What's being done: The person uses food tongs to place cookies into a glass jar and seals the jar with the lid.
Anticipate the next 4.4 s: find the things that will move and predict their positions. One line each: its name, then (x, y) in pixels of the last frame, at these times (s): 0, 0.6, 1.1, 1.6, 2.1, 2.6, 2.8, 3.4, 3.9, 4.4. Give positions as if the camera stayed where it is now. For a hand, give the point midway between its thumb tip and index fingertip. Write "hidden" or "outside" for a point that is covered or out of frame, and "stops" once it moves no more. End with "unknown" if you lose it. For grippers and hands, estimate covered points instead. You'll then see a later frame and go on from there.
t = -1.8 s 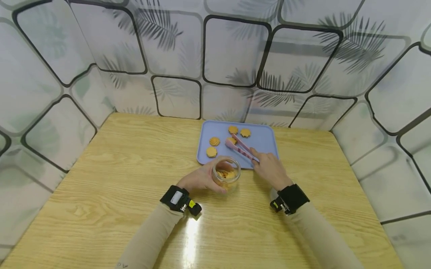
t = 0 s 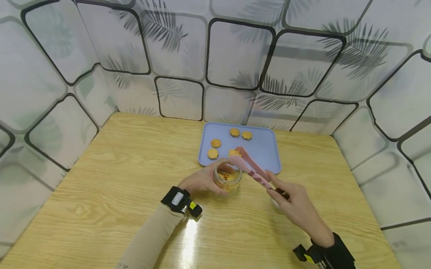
pink food tongs: (255, 171) (251, 180) (251, 181) (250, 179) (251, 181) (251, 180) (251, 181) (251, 181) (252, 178) (253, 168)
flower-shaped cookie: (235, 154) (229, 164) (229, 165) (229, 165) (229, 168) (228, 169) (228, 169) (229, 168) (229, 167) (228, 174)
right hand: (267, 180) (263, 188) (263, 189) (264, 187) (265, 188) (263, 188) (264, 187) (264, 187) (263, 186) (263, 175)

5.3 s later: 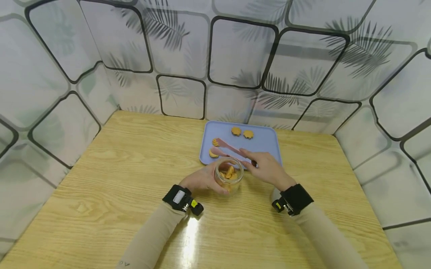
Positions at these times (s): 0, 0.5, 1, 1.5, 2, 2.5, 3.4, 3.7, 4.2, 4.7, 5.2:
pink food tongs: (232, 153) (229, 154) (229, 155) (230, 154) (231, 154) (242, 149) (250, 169) (249, 175) (250, 177) (252, 173) (264, 146)
flower-shaped cookie: (213, 154) (213, 154) (215, 151) (219, 148) (221, 148) (229, 137) (229, 152) (228, 159) (228, 171) (229, 174) hidden
right hand: (241, 156) (238, 158) (238, 159) (240, 159) (242, 159) (251, 155) (263, 177) (263, 182) (264, 184) (265, 179) (273, 154)

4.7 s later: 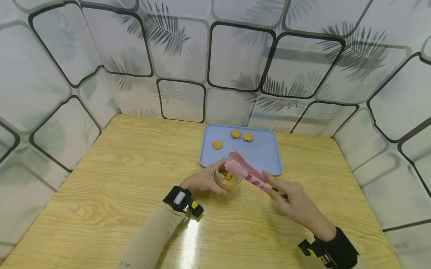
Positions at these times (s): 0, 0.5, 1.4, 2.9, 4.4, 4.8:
pink food tongs: (251, 174) (263, 148) (258, 142) (261, 160) (253, 177) (251, 178)
flower-shaped cookie: (248, 137) (248, 137) (249, 136) (241, 149) (227, 165) (226, 166)
right hand: (264, 181) (272, 156) (265, 146) (270, 167) (268, 184) (266, 185)

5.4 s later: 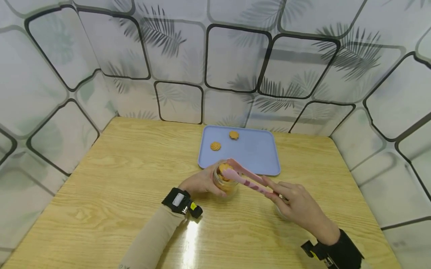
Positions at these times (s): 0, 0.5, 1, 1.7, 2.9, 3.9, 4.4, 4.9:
pink food tongs: (249, 180) (250, 178) (256, 145) (246, 139) (247, 141) (254, 151) (258, 160) (257, 175)
flower-shaped cookie: (234, 135) (234, 135) (234, 135) (234, 135) (236, 135) (239, 139) (238, 143) (234, 159)
right hand: (264, 186) (264, 184) (266, 154) (252, 144) (253, 146) (263, 158) (270, 170) (272, 184)

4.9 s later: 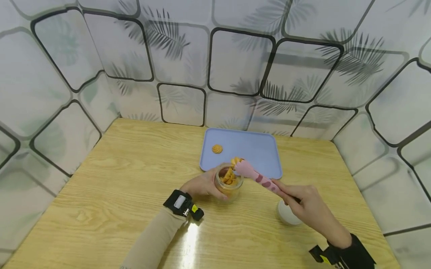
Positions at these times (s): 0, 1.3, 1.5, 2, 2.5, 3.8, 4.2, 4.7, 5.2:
pink food tongs: (260, 178) (255, 185) (254, 184) (252, 180) (247, 158) (232, 151) (232, 151) (230, 153) (230, 154)
flower-shaped cookie: (236, 162) (229, 175) (227, 177) (228, 180) (228, 180) hidden hidden hidden hidden
right hand: (275, 187) (270, 192) (269, 190) (265, 187) (260, 166) (239, 153) (237, 155) (237, 157) (238, 158)

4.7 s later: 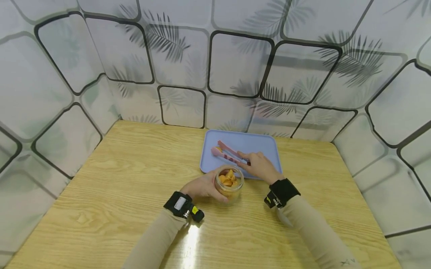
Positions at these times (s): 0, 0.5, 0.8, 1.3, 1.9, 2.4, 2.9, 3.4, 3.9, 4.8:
pink food tongs: (230, 154) (230, 155) (233, 155) (243, 153) (254, 160) (256, 176) (259, 183) (260, 185) (261, 186) (282, 169)
flower-shaped cookie: (218, 149) (217, 150) (219, 149) (229, 143) (233, 148) (234, 163) (234, 173) (233, 174) (234, 174) (233, 178)
right hand: (237, 158) (238, 160) (241, 160) (251, 159) (264, 168) (271, 184) (273, 192) (274, 194) (274, 194) (292, 180)

